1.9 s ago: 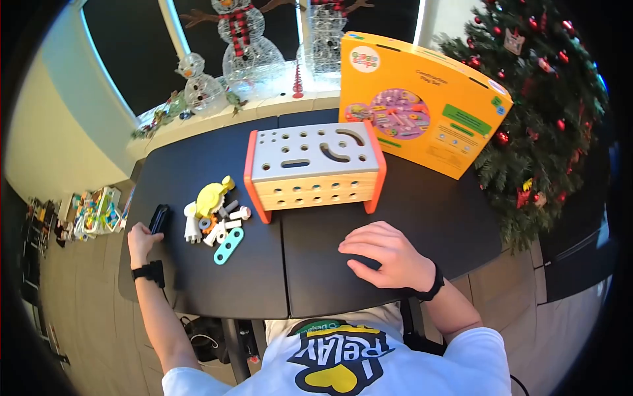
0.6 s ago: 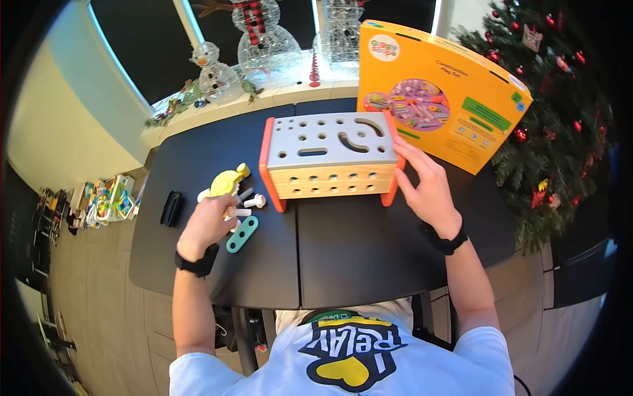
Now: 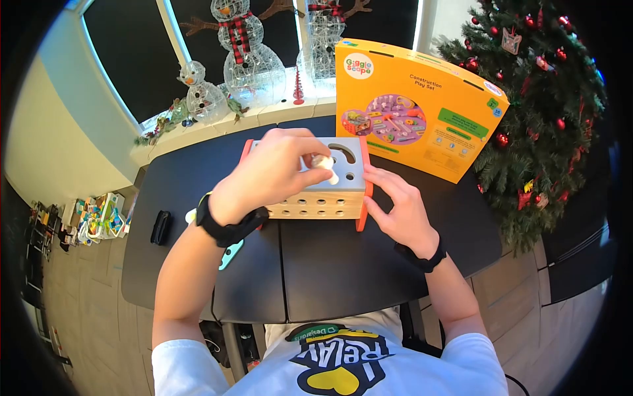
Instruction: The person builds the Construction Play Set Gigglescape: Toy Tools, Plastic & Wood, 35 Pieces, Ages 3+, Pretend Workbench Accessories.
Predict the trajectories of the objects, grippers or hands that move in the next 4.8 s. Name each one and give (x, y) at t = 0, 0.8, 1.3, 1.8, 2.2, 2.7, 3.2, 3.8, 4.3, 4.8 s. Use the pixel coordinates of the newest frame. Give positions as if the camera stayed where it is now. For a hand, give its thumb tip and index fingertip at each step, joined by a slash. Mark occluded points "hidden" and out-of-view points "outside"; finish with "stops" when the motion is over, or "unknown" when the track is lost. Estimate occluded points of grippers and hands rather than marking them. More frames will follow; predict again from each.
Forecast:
white toy bolt: (325, 166) (353, 170) (353, 169) (352, 174) stops
left hand: (325, 176)/(326, 157) (357, 163)/(357, 153) (356, 162)/(351, 155) (354, 164)/(361, 154) (350, 164)/(358, 155) (353, 165)/(358, 156) (354, 163)/(358, 156) (346, 162)/(345, 157) (353, 165)/(351, 159) (351, 166)/(347, 160)

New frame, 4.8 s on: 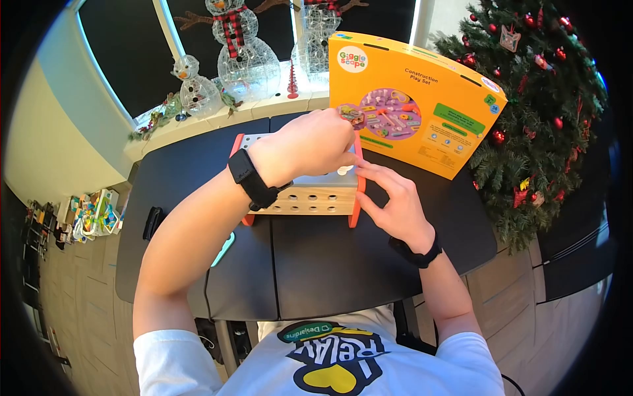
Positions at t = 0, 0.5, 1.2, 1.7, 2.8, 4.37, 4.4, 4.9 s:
left hand: (343, 161)/(339, 155) (343, 160)/(340, 155) (340, 164)/(343, 161) (342, 164)/(345, 160) (341, 161)/(339, 159) (349, 166)/(347, 158) (349, 166)/(345, 158) (348, 168)/(354, 163)

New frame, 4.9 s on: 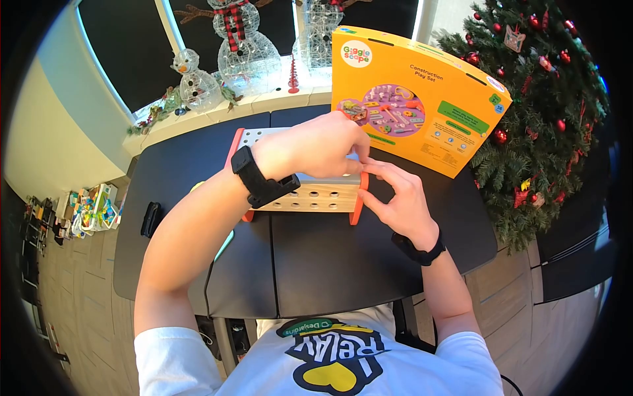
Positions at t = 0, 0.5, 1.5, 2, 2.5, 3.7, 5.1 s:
wooden toy workbench with red ends: (304, 184) (304, 184) (303, 185) (302, 178) (310, 178) (311, 175) (326, 161)
white toy bolt: (347, 174) (350, 168) (345, 175) (340, 190) stops
gray toy bolt: hidden hidden hidden (214, 207) (219, 206) (306, 205) (315, 168)
left hand: (352, 164)/(357, 159) (352, 166)/(353, 157) (338, 177)/(330, 168) (207, 178)/(206, 174) (208, 212)/(212, 206) (310, 216)/(289, 204) (271, 218)/(258, 157)

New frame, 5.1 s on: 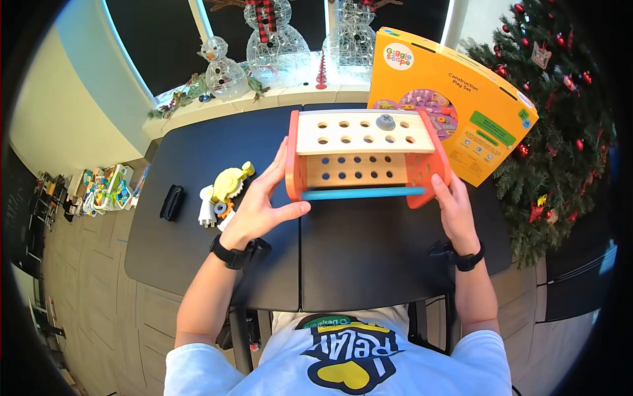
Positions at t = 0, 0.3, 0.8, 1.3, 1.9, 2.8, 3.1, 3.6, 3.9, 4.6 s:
wooden toy workbench with red ends: (362, 158) (361, 168) (354, 183) (352, 184) (359, 191) (356, 194) (356, 194) (356, 194) (353, 192) (379, 199)
gray toy nut: (221, 208) (221, 208) (221, 208) (221, 208) (239, 196) (291, 166) (323, 155) (333, 139) (346, 80) (411, 125)
left hand: (310, 210)/(300, 148) (300, 205)/(294, 147) (295, 174)/(292, 157) (298, 185)/(291, 174) (237, 191)/(228, 190) (294, 186)/(293, 153) (324, 171)/(320, 149) (319, 159)/(315, 134) (313, 186)/(302, 189) (339, 224)/(320, 223)
right hand: (435, 175)/(425, 159) (448, 176)/(433, 155) (426, 151)/(413, 157) (399, 126)/(391, 135) (403, 142)/(398, 121) (321, 166)/(312, 148) (331, 151)/(318, 143) (343, 150)/(338, 142) (360, 95)/(356, 90) (419, 134)/(421, 129)

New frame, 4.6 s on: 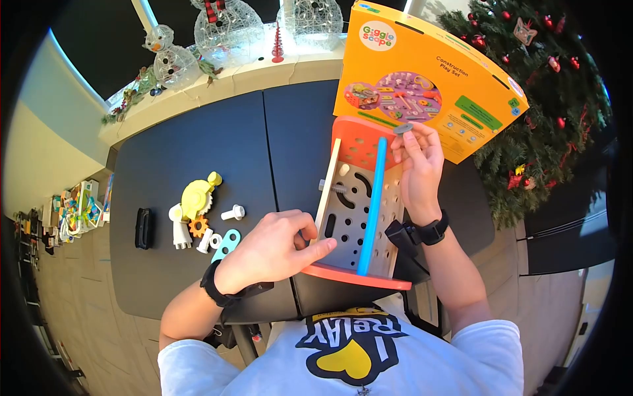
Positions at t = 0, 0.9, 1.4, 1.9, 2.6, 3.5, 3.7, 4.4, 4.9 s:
gray toy bolt: (332, 187) (318, 186) (322, 186) (323, 185) (326, 183) (330, 180) stops
gray toy nut: (403, 129) (352, 188) (338, 191) (338, 192) (342, 190) stops
left hand: (329, 245)/(308, 244) (321, 184)/(313, 182) (332, 190)/(316, 181) (332, 189)/(316, 186) (332, 188)/(317, 188) (334, 189)/(315, 191) stops
right hand: (407, 132)/(409, 125) (357, 186)/(361, 184) (346, 187)/(352, 186) (344, 189)/(348, 187) (348, 196)/(351, 194) (349, 194)/(351, 191) (349, 191)/(352, 194) (346, 181)/(350, 190) (351, 198)/(353, 187)

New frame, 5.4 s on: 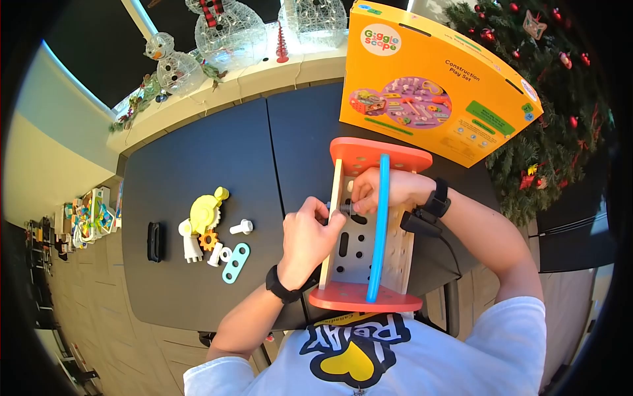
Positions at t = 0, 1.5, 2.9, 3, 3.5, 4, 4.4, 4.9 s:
right hand: (353, 213)/(356, 205) (361, 224)/(368, 205) (355, 219)/(357, 208) (356, 219)/(357, 208) (355, 211)/(356, 206) (352, 207)/(356, 203) (353, 211)/(355, 210) (353, 215)/(355, 207)

